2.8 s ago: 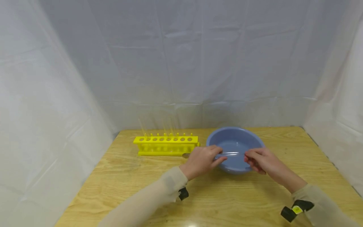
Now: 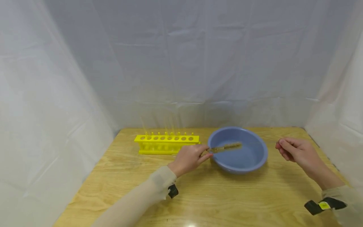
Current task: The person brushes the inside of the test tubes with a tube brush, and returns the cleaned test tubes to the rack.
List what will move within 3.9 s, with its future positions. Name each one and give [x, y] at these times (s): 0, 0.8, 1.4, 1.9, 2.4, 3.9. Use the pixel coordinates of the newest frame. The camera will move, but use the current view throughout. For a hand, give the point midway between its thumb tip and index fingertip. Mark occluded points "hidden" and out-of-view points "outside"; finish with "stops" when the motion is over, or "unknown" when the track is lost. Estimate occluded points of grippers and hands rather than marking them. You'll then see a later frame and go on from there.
wire-handled tube brush: [243, 145] [227, 150] [218, 153] [218, 151] [234, 147] hidden
clear glass test tube: [198, 152] [201, 152] [209, 153] [210, 152] [199, 151] hidden
left hand: [205, 152] [210, 154] [216, 153] [216, 154] [208, 152] unknown
right hand: [268, 143] [250, 148] [235, 152] [241, 150] [258, 147] unknown

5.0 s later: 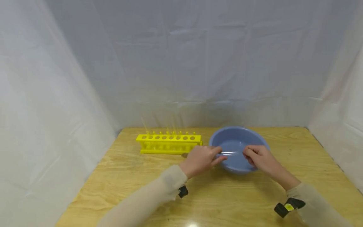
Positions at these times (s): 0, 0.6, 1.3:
right hand: [239, 153] [246, 153] unknown

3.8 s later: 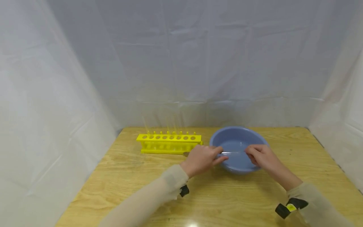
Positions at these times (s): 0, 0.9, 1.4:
right hand: [242, 152] [254, 150] unknown

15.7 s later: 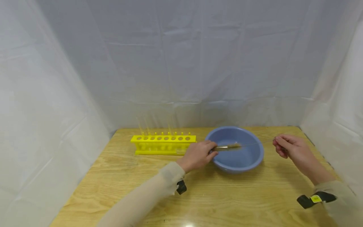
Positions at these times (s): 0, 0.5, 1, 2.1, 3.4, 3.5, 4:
wire-handled tube brush: [244, 145] [234, 147] [217, 150] stops
clear glass test tube: [203, 150] [205, 150] [212, 150] [214, 150] [212, 151] stops
left hand: [212, 149] [213, 149] [221, 149] stops
right hand: [265, 140] [255, 141] [236, 146] [242, 148] [243, 150] [244, 150] [238, 149]

